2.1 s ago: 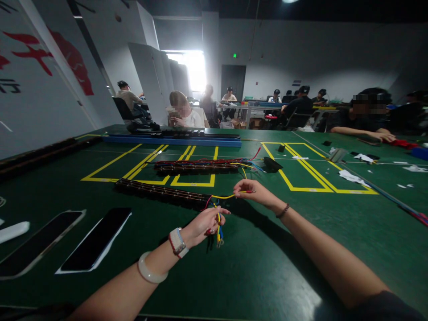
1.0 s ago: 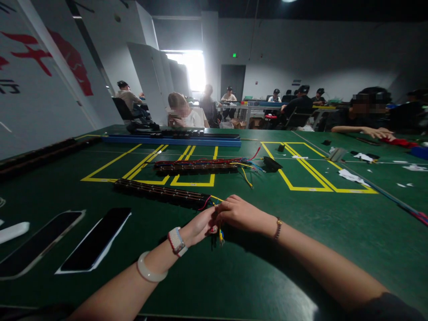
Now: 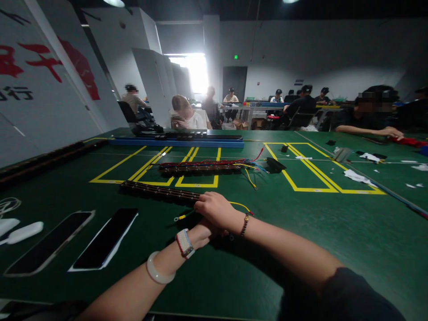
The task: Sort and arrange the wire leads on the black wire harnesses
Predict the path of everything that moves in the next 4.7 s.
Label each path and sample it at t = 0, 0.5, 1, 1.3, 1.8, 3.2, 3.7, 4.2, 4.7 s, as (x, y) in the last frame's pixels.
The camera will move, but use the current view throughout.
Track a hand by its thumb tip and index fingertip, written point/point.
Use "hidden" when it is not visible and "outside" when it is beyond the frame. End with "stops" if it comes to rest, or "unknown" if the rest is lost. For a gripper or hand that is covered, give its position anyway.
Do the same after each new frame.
right hand: (198, 211)/(198, 211) (202, 207)/(197, 206) (233, 200)/(234, 202) (233, 201)/(233, 204) (233, 203)/(233, 206) (223, 219)/(229, 212) (230, 212)/(227, 209) (233, 208)/(228, 208) (227, 216)/(229, 209)

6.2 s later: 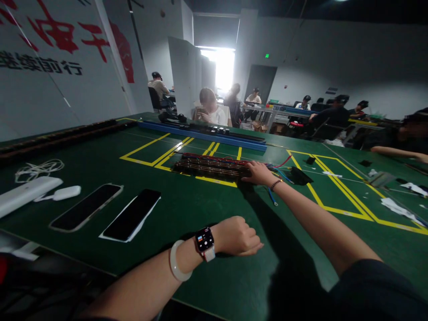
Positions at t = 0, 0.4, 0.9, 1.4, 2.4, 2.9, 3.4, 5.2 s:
black harness with blue, yellow and red leads: (213, 173) (212, 171) (212, 171) (221, 175) hidden hidden (393, 212) (393, 212)
black harness with yellow and green leads: (213, 166) (213, 165) (213, 166) (221, 170) hidden hidden (377, 209) (205, 192)
black harness with red wires: (217, 160) (216, 160) (217, 161) (226, 164) hidden hidden (423, 213) (423, 213)
left hand: (261, 248)/(249, 244) (261, 247)/(249, 244) (259, 245)/(248, 243) (258, 244)/(248, 242) (259, 245)/(247, 242) (256, 217)/(249, 226) (238, 197)/(234, 207) (221, 194)/(223, 190)
right hand: (242, 179)/(245, 168) (232, 180)/(232, 160) (233, 178)/(235, 163) (241, 184)/(247, 172) unknown

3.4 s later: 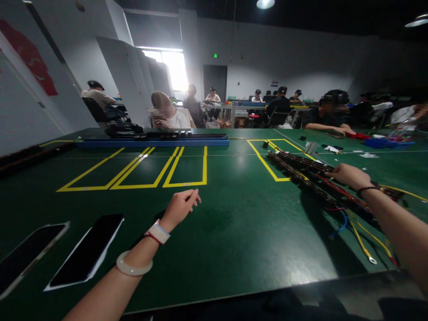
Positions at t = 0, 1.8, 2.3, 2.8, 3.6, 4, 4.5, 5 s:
black harness with yellow and green leads: (309, 169) (180, 196) (181, 196) (181, 196) (178, 196) (173, 197) stops
left hand: (201, 192)/(201, 202) (188, 195)/(190, 191) (188, 195)/(188, 189) (188, 195)/(188, 189) (236, 206)/(238, 208) (230, 207)/(229, 212) (225, 203)/(224, 214) (227, 211)/(219, 220)

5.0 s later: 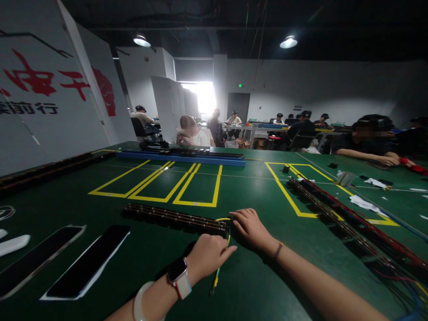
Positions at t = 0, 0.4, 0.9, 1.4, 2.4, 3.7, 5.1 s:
left hand: (235, 246)/(225, 255) (231, 232)/(232, 252) (233, 235)/(235, 240) (231, 236)/(234, 242) (232, 238)/(230, 250) (233, 241)/(239, 250) (234, 239)/(236, 245)
right hand: (234, 223)/(229, 214) (230, 237)/(233, 228) (233, 233)/(236, 236) (228, 244)/(233, 243) (236, 223)/(231, 219) (233, 235)/(229, 232) (234, 243)/(238, 246)

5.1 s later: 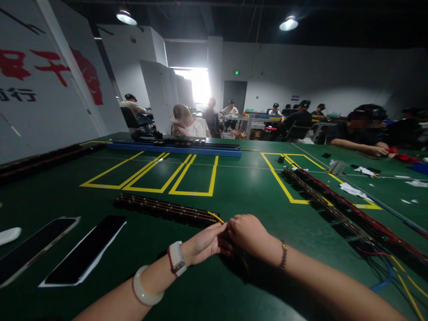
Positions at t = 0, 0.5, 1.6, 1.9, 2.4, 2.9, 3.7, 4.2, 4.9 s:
left hand: (229, 225)/(231, 231) (232, 228)/(229, 234) (229, 225)/(223, 238) (229, 222)/(230, 233) (230, 226)/(232, 229) (229, 223)/(229, 235) (228, 223)/(232, 231) (227, 221)/(233, 230) (224, 219)/(218, 231)
right hand: (229, 229)/(233, 231) (233, 213)/(230, 211) (223, 226)/(223, 206) (227, 222)/(226, 216) (229, 221)/(231, 225) (226, 239)/(226, 229) (230, 234)/(236, 234) (234, 214)/(242, 216) (233, 205)/(237, 204)

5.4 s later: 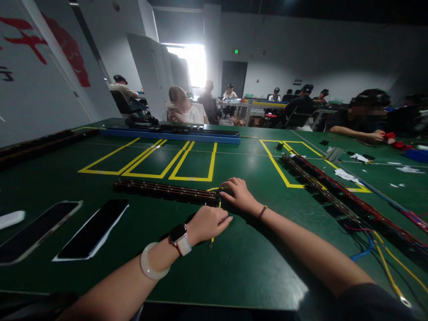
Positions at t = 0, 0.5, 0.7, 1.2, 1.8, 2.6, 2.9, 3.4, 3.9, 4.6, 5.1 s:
black harness with blue, yellow and red leads: (320, 187) (320, 187) (320, 187) (320, 187) (320, 187) (320, 187) (320, 187) (314, 185) (311, 181) (214, 185) (173, 187)
black harness with yellow and green leads: (169, 192) (169, 187) (177, 180) (206, 157) stops
left hand: (233, 219)/(223, 226) (234, 224)/(227, 230) (234, 225)/(227, 231) (233, 226)/(225, 231) (221, 200)/(221, 193) (249, 269)/(253, 258) (245, 249)/(251, 230) (240, 239)/(249, 228) (239, 237)/(249, 226) (238, 238)/(250, 232) (238, 237)/(244, 239)
right hand: (222, 194)/(222, 187) (205, 194)/(210, 188) (212, 184)/(217, 179) (232, 161)/(237, 158) (231, 205)/(224, 204) (249, 276)/(248, 274) (283, 216)/(277, 211) (323, 198)/(336, 198) (324, 194)/(336, 197) (244, 198)/(251, 191) (202, 199)/(209, 191)

